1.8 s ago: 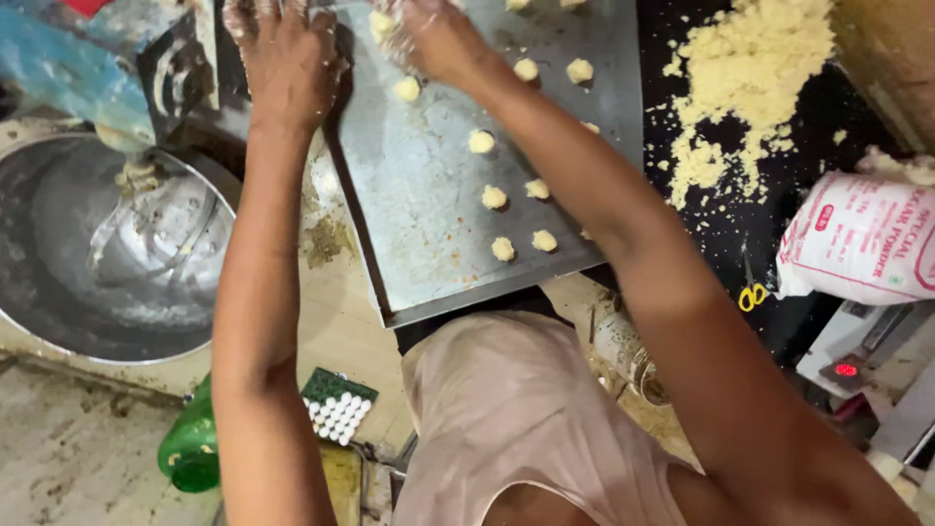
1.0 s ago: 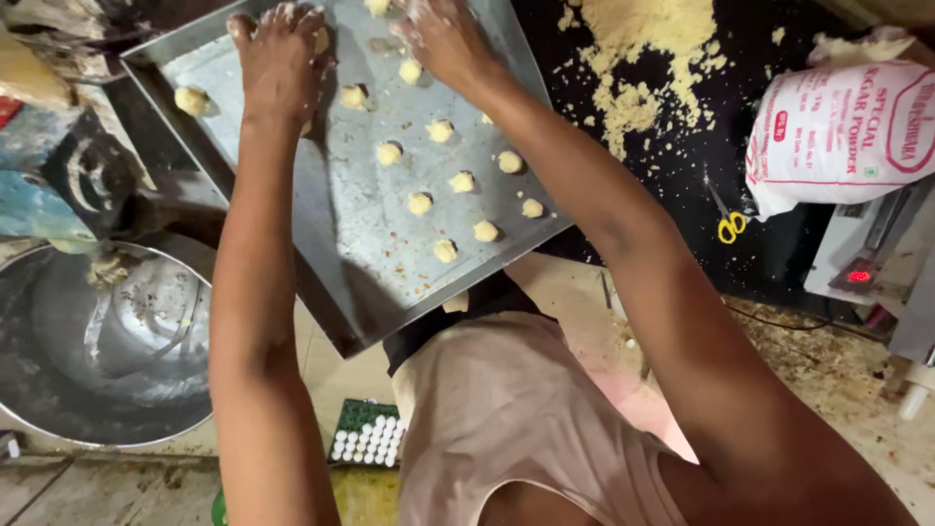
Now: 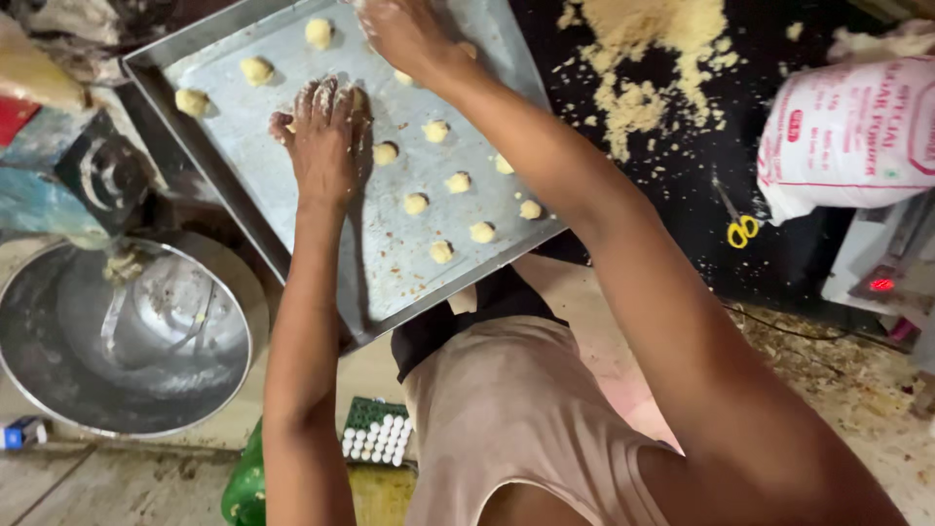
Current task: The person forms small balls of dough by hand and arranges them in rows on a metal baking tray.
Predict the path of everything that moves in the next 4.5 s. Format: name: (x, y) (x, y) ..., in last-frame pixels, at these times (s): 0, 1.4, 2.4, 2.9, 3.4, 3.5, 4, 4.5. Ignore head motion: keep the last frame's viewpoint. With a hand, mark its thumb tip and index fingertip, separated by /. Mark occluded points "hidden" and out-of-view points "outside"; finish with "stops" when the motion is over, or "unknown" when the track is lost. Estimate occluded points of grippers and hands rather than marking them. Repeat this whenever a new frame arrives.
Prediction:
small yellow dough ball: hidden hidden hidden (645, 119) (661, 131) (670, 134) (652, 152) (655, 136)
left hand: (356, 128)/(346, 94) (626, 121)/(628, 76) (667, 147)/(679, 106) (662, 142)/(670, 98) (634, 143)/(682, 91) (637, 141)/(689, 98) (626, 127)/(643, 91) (640, 140)/(631, 92)
right hand: (363, 12)/(353, 8) (745, 21)/(761, 7) (689, 126)/(665, 113) (655, 133)/(641, 128) (653, 141)/(644, 134) (658, 149)/(652, 149) (665, 177)/(666, 178) (676, 123)/(671, 119)

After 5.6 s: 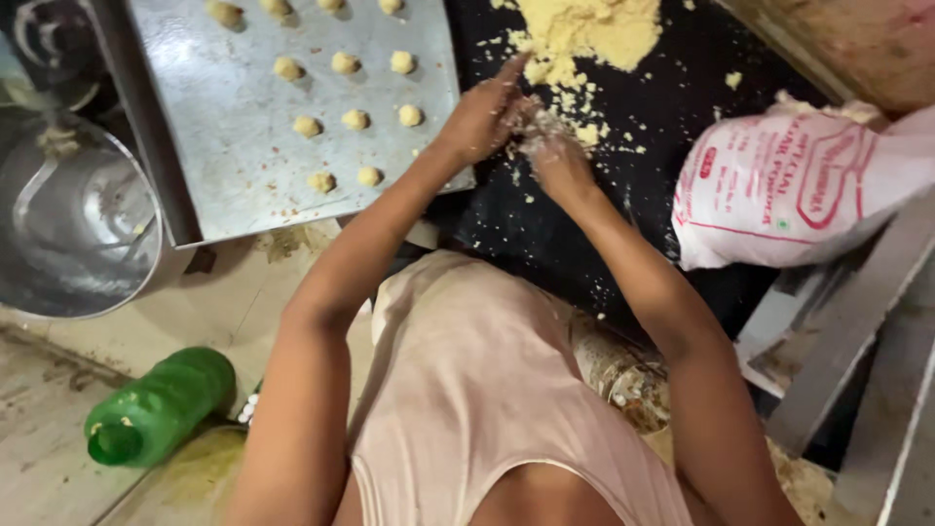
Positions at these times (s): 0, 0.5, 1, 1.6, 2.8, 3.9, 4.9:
small yellow dough ball: (538, 126) (559, 138) (554, 150) (554, 139) (566, 129) (569, 130) (583, 123)
left hand: (521, 110)/(523, 52) (522, 129)/(562, 86) (519, 110)/(563, 72) (520, 110)/(535, 67) (505, 104)/(502, 41) (411, 88)/(412, 56) (544, 116)/(541, 53)
right hand: (538, 150)/(533, 133) (535, 155)/(544, 147) (550, 160)/(541, 154) (553, 164)/(556, 124) (557, 156)/(554, 126) (565, 150)/(578, 115) (585, 128)/(574, 129)

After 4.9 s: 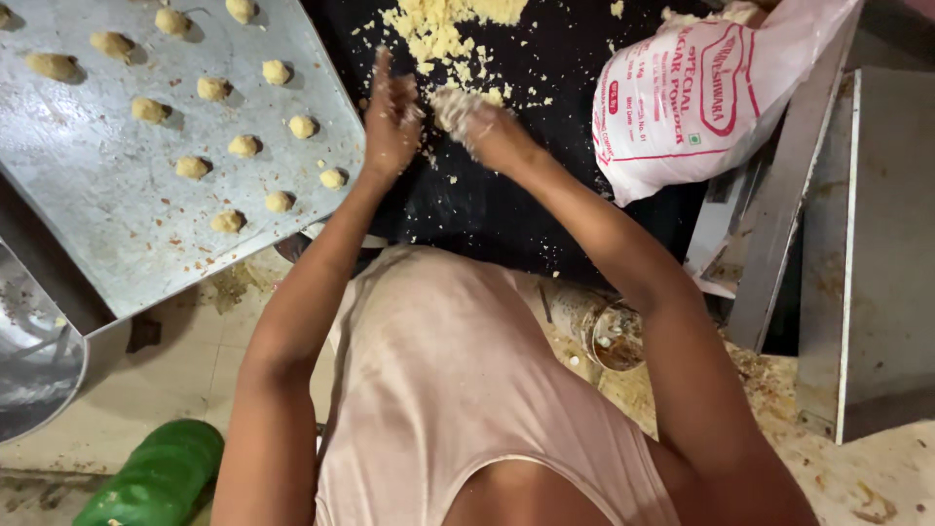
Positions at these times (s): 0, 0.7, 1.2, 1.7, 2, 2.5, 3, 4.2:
small yellow dough ball: (453, 108) (463, 113) (477, 105) (485, 130) (481, 131) (440, 128) outside outside
left hand: (411, 113)/(382, 51) (402, 90)/(370, 41) (434, 100)/(411, 33) (447, 90)/(436, 25) (401, 79)/(365, 13) (123, 110)/(37, 76) outside (210, 103)/(226, 85)
right hand: (456, 113)/(448, 116) (457, 127)/(458, 114) (464, 120)/(464, 113) (479, 147)/(482, 140) (486, 145)/(470, 133) (448, 141)/(438, 126) outside (432, 114)/(488, 79)

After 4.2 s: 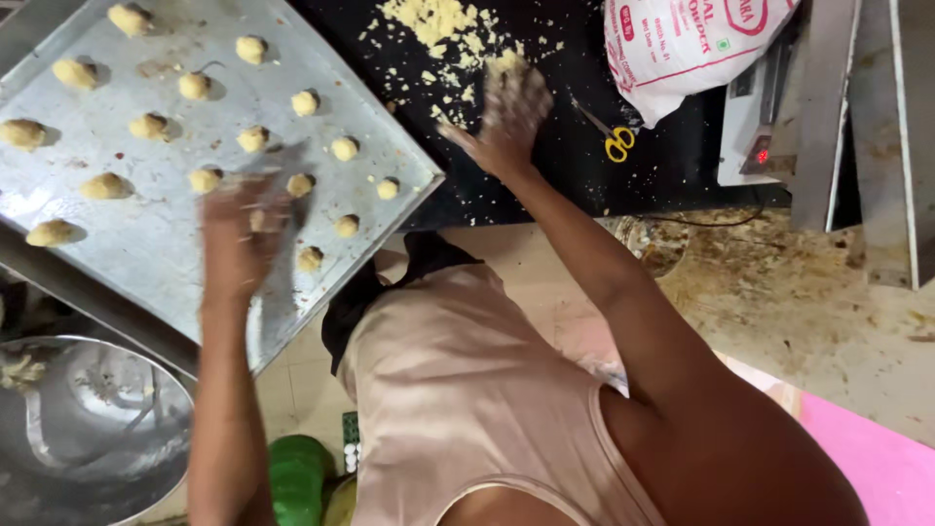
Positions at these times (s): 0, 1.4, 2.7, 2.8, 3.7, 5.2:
small yellow dough ball: hidden (425, 76) (439, 109) (431, 104) (440, 72) (425, 94)
left hand: (258, 201)/(264, 176) (391, 143)/(383, 115) (376, 112)/(337, 71) (377, 112)/(343, 73) (392, 113)/(343, 75) (393, 114)/(353, 82)
right hand: (453, 132)/(501, 80) (438, 91)/(427, 86) (443, 99)/(432, 85) (440, 115)/(427, 103) (451, 83)/(444, 84) (444, 97)/(429, 96)

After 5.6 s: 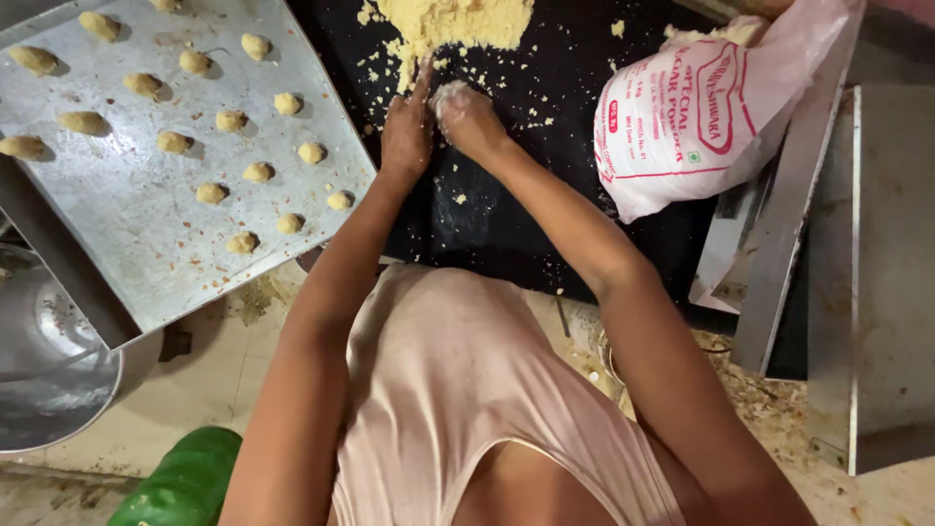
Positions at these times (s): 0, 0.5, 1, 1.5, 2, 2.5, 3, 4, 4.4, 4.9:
small yellow dough ball: (447, 102) (434, 111) (437, 118) (425, 125) (426, 126) (439, 130) (450, 124) (274, 141) (118, 174) (147, 166)
left hand: (419, 124)/(426, 61) (380, 97)/(371, 30) (386, 116)/(379, 68) (396, 114)/(398, 90) (396, 112)/(396, 99) (393, 106)/(387, 90) (420, 118)/(411, 70) (129, 189)/(90, 168) (123, 211)/(16, 174) (157, 174)/(148, 162)
right hand: (444, 102)/(438, 103) (431, 127)/(418, 110) (433, 111)/(432, 109) (422, 153)/(423, 128) (431, 153)/(423, 119) (444, 140)/(427, 116) (448, 131)/(439, 126) (305, 151)/(276, 122) (150, 180)/(117, 149) (438, 120)/(481, 97)

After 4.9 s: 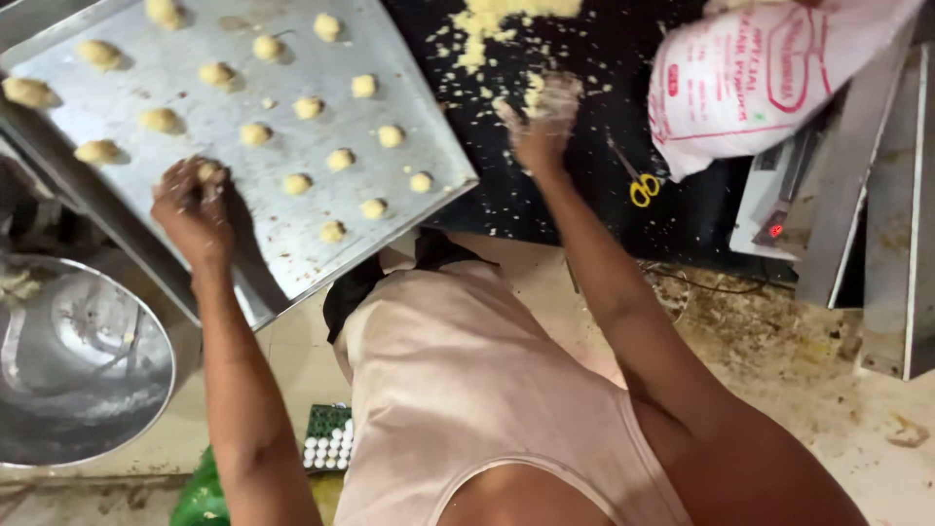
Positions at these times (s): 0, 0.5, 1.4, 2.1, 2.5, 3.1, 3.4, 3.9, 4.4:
small yellow dough ball: (209, 172) (196, 213) stops
small crumbly lump of dough: hidden hidden (493, 102) (495, 110) (491, 113) (493, 95) (495, 116) (492, 107) (511, 116)
left hand: (215, 180)/(205, 167) (365, 133)/(349, 110) (471, 118)/(466, 97) (460, 120)/(460, 90) (465, 122)/(460, 93) (464, 127)/(451, 88) (459, 127)/(444, 88) (468, 128)/(453, 88) (464, 135)/(449, 96)
right hand: (496, 99)/(541, 72) (473, 44)/(463, 35) (494, 101)/(483, 89) (515, 124)/(498, 113) (499, 113)/(487, 109) (507, 122)/(477, 86) (500, 109)/(484, 107) (504, 111)/(488, 106) (524, 119)/(499, 110)

